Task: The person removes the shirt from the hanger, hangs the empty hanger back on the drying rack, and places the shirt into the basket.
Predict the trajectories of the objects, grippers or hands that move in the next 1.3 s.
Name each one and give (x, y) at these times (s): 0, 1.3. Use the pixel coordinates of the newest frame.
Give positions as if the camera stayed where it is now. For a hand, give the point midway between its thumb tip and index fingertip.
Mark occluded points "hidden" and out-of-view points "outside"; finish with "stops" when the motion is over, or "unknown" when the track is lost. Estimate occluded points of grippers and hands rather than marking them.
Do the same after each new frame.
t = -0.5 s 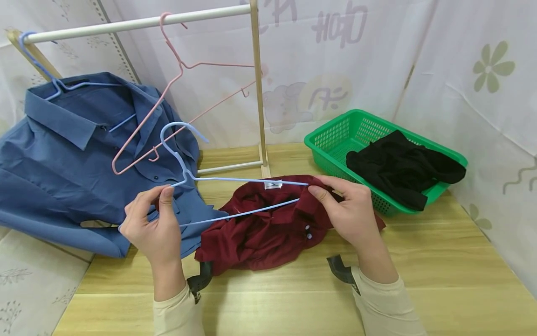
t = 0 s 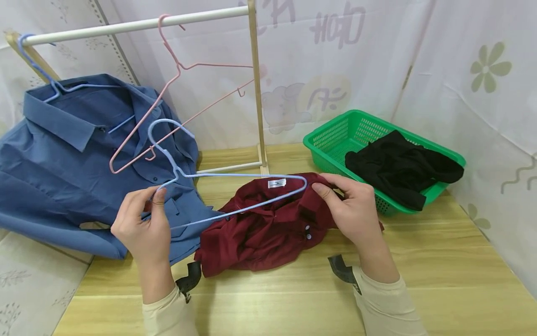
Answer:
light blue wire hanger: (191, 191) (187, 166)
left hand: (167, 188) (166, 166)

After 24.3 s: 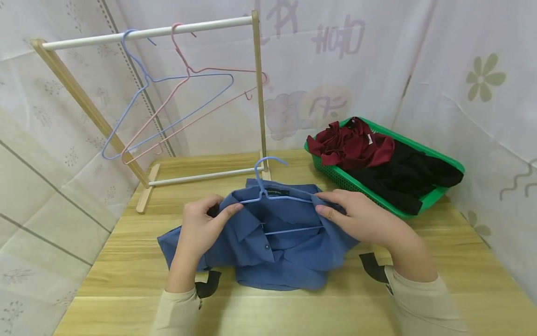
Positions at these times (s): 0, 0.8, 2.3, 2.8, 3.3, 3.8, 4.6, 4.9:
light blue wire hanger: (268, 205) (270, 203) (276, 202) (281, 204) (289, 200) (294, 200) stops
left hand: (243, 213) (251, 212) (257, 207) (265, 210) (247, 209) (234, 207) (252, 192) (241, 197)
right hand: (327, 204) (309, 198) (323, 198) (321, 200) (329, 195) (335, 196) stops

